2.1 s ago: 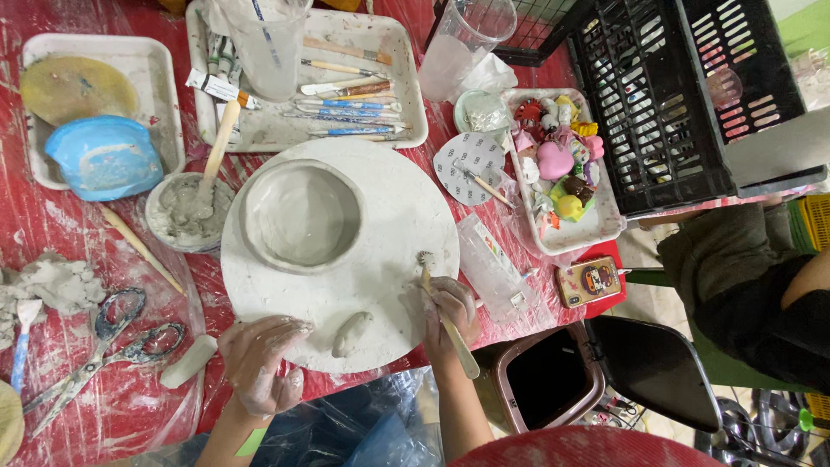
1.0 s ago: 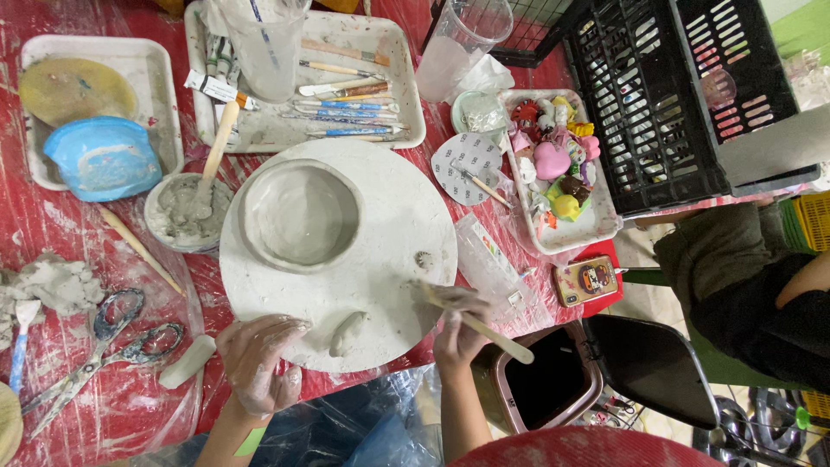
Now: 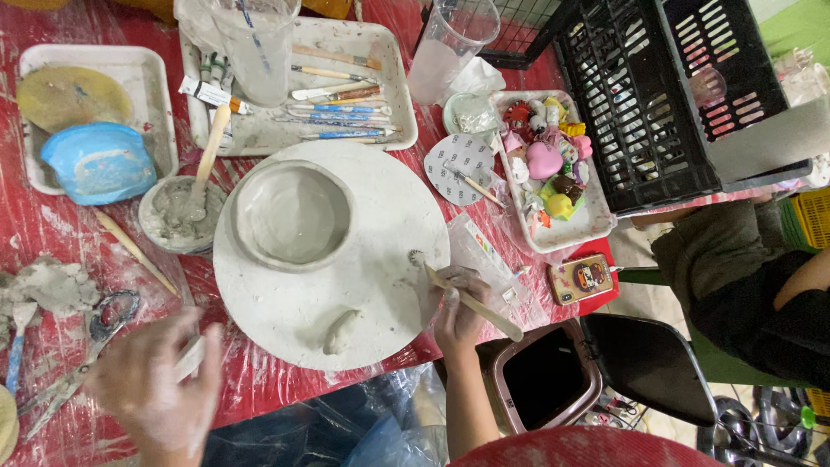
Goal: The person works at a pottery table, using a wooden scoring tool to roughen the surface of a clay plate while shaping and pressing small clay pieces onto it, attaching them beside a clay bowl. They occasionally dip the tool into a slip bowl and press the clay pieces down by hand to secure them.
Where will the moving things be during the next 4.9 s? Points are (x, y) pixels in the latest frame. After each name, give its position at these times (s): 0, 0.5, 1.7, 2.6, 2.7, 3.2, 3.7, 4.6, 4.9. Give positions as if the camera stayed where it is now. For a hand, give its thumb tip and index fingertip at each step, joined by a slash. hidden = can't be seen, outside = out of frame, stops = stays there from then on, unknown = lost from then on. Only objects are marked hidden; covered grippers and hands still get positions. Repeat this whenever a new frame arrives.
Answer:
wooden clay modeling tool: (473, 305) (465, 309) (460, 314) (442, 301) (442, 301) (439, 298) (444, 318) (483, 315) (448, 342)
gray clay bowl: (292, 215) (296, 216) (294, 235) (294, 251) (294, 251) (294, 251) (295, 244) (294, 208) (304, 193)
oblong clay lump: (341, 331) (343, 332) (373, 327) (386, 330) (386, 330) (386, 330) (381, 329) (336, 328) (309, 321)
small ridged clay shell: (416, 257) (418, 258) (419, 237) (418, 232) (418, 232) (418, 232) (419, 235) (415, 261) (408, 278)
left hand: (214, 327)/(189, 317) (290, 339)/(292, 325) (313, 386)/(317, 365) (305, 398)/(305, 367) (304, 400)/(304, 367) (303, 396)/(303, 366) (296, 388)/(298, 359) (270, 349)/(256, 313) (297, 383)/(290, 367)
right hand: (450, 283)/(457, 277) (443, 289)/(452, 285) (439, 291)/(438, 282) (427, 273)/(429, 266) (426, 274)/(428, 265) (426, 272)/(423, 264) (432, 295)/(429, 288) (457, 310)/(463, 304) (417, 339)/(426, 333)

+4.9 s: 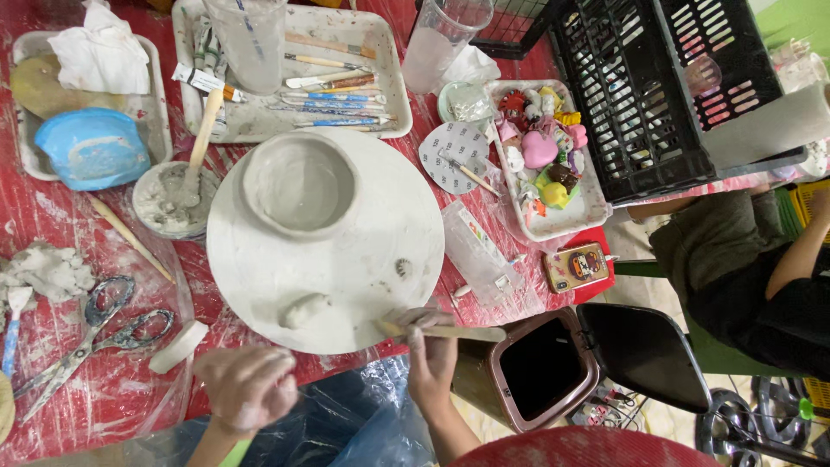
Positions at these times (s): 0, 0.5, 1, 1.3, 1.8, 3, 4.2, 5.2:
wooden clay modeling tool: (444, 331) (456, 338) (445, 350) (438, 356) (429, 363) (428, 358) (439, 374) (478, 315)
gray clay bowl: (300, 183) (311, 179) (315, 182) (315, 182) (315, 182) (315, 182) (315, 182) (323, 177)
oblong clay lump: (305, 310) (292, 302) (293, 307) (293, 307) (293, 307) (293, 307) (293, 307) (287, 298)
small ridged clay shell: (403, 267) (397, 278) (400, 284) stops
left hand: (293, 370)/(285, 355) (369, 345)/(366, 324) (371, 350)/(369, 334) (370, 352)/(370, 335) (371, 354)/(369, 342) (371, 353)/(365, 343) (369, 356)/(371, 337) (376, 349)/(371, 323)
right hand: (413, 328)/(422, 322) (430, 319)/(443, 317) (417, 322)/(433, 326) (412, 327)/(428, 331) (408, 329)/(424, 335) (406, 331)/(420, 332) (411, 365)/(421, 358) (448, 312)/(459, 304)

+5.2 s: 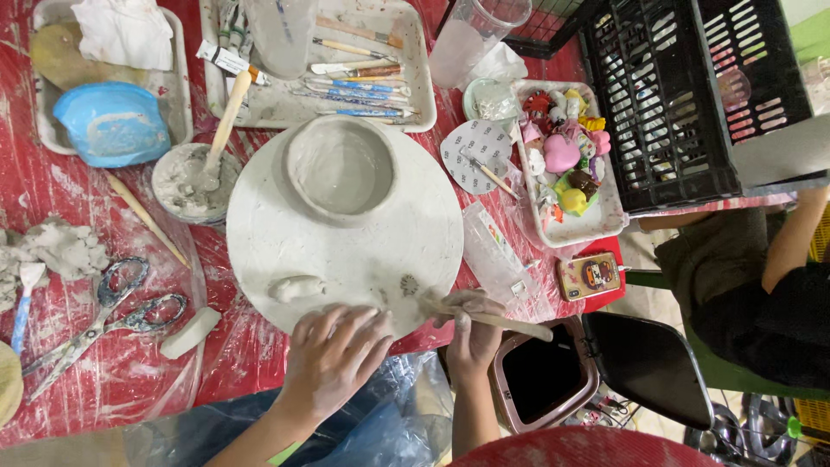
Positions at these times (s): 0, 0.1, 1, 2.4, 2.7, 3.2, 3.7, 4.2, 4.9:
wooden clay modeling tool: (488, 318) (483, 309) (470, 310) (455, 354) (474, 339) (464, 344) (459, 346) (462, 341) (470, 331)
gray clay bowl: (341, 167) (341, 168) (368, 168) (348, 168) stops
oblong clay lump: (297, 288) (298, 286) (278, 254) (292, 281) (286, 276) stops
small ridged clay shell: (409, 284) (408, 285) (385, 300) (402, 290) stops
left hand: (383, 345)/(380, 319) (384, 341)/(379, 315) (371, 331)/(371, 314) (385, 336)/(382, 318) (381, 335)/(379, 305) (383, 334)/(379, 308) (388, 333)/(380, 309) stops
right hand: (457, 312)/(468, 305) (454, 307)/(467, 299) (442, 310)/(451, 302) (429, 331)/(447, 336) (445, 327)/(459, 326) (431, 325)/(445, 325) (427, 325)/(441, 326) (432, 321)/(443, 322) (442, 317)/(450, 314)

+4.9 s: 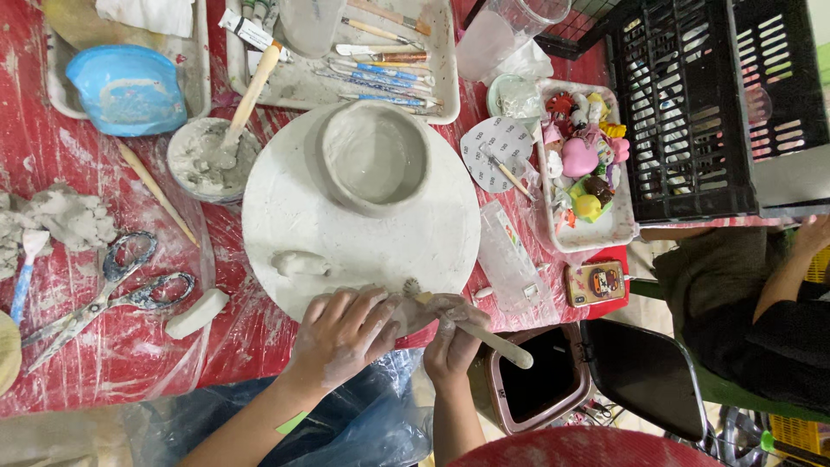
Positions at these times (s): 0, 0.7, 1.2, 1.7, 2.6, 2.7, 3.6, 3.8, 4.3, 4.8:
wooden clay modeling tool: (473, 331) (474, 333) (465, 340) (456, 367) (446, 364) (447, 365) (471, 353) (461, 353) (455, 359) (449, 363)
left hand: (394, 323)/(389, 298) (392, 322)/(387, 300) (392, 325)/(385, 302) (391, 324)/(389, 297) (389, 327)/(385, 303) (389, 328)/(384, 305) (316, 342)/(296, 346) (181, 298)/(135, 284) (367, 335)/(372, 316) (373, 339)/(376, 317)
right hand: (446, 315)/(455, 313) (443, 315)/(450, 313) (434, 318)/(442, 316) (438, 354)/(453, 346) (427, 342)/(439, 337) (428, 341)/(439, 336) (459, 344)/(458, 332) (451, 345)/(449, 332) (441, 347)/(444, 335) (431, 347)/(437, 334)

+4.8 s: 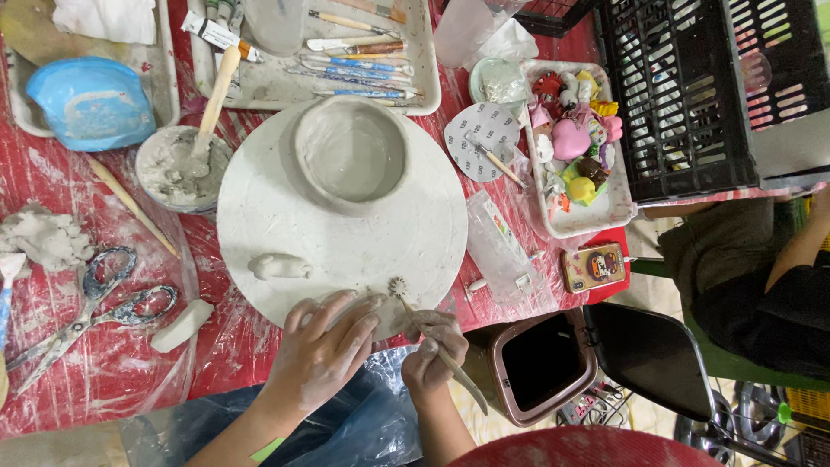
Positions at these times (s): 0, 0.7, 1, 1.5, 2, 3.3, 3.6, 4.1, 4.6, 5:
wooden clay modeling tool: (447, 358) (449, 353) (446, 355) (476, 306) (470, 300) (453, 353) (453, 354) (468, 339) (468, 326) (471, 324)
right hand: (428, 342)/(434, 329) (431, 336)/(435, 329) (428, 337)/(434, 328) (456, 306)/(459, 295) (444, 296)/(448, 291) (432, 340)/(447, 332) (425, 337)/(436, 329) (452, 333)/(443, 323) (449, 322)/(442, 313) (451, 321)/(444, 312)

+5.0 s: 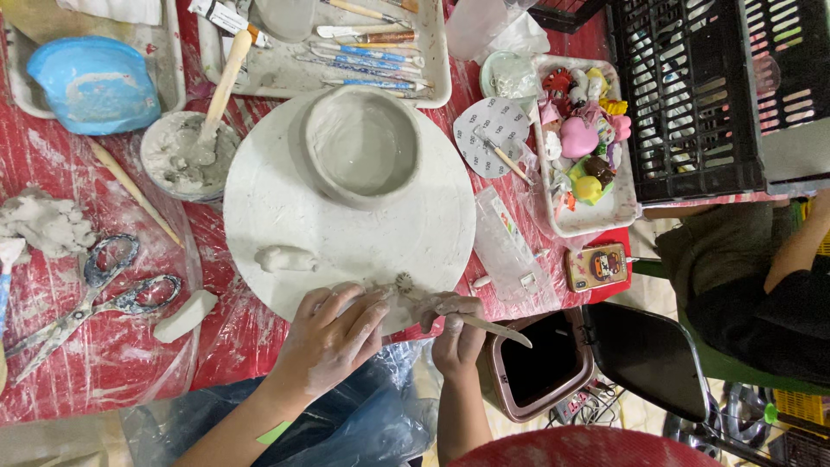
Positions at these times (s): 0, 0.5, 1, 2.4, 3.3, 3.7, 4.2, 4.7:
wooden clay modeling tool: (473, 320) (477, 303) (479, 289) (449, 349) (481, 341) (458, 345) (477, 303) (498, 305)
left hand: (374, 322)/(381, 302) (375, 325)/(381, 302) (374, 324)/(382, 302) (361, 361)/(369, 347) (217, 314)/(206, 315) (355, 340)/(352, 323) (361, 337)/(356, 319) (363, 336)/(358, 318)
right hand: (453, 317)/(446, 308) (463, 302)/(450, 299) (466, 288)/(452, 286) (434, 355)/(421, 347) (473, 333)/(464, 319) (446, 334)/(442, 323) (457, 288)/(447, 289) (487, 296)/(469, 293)

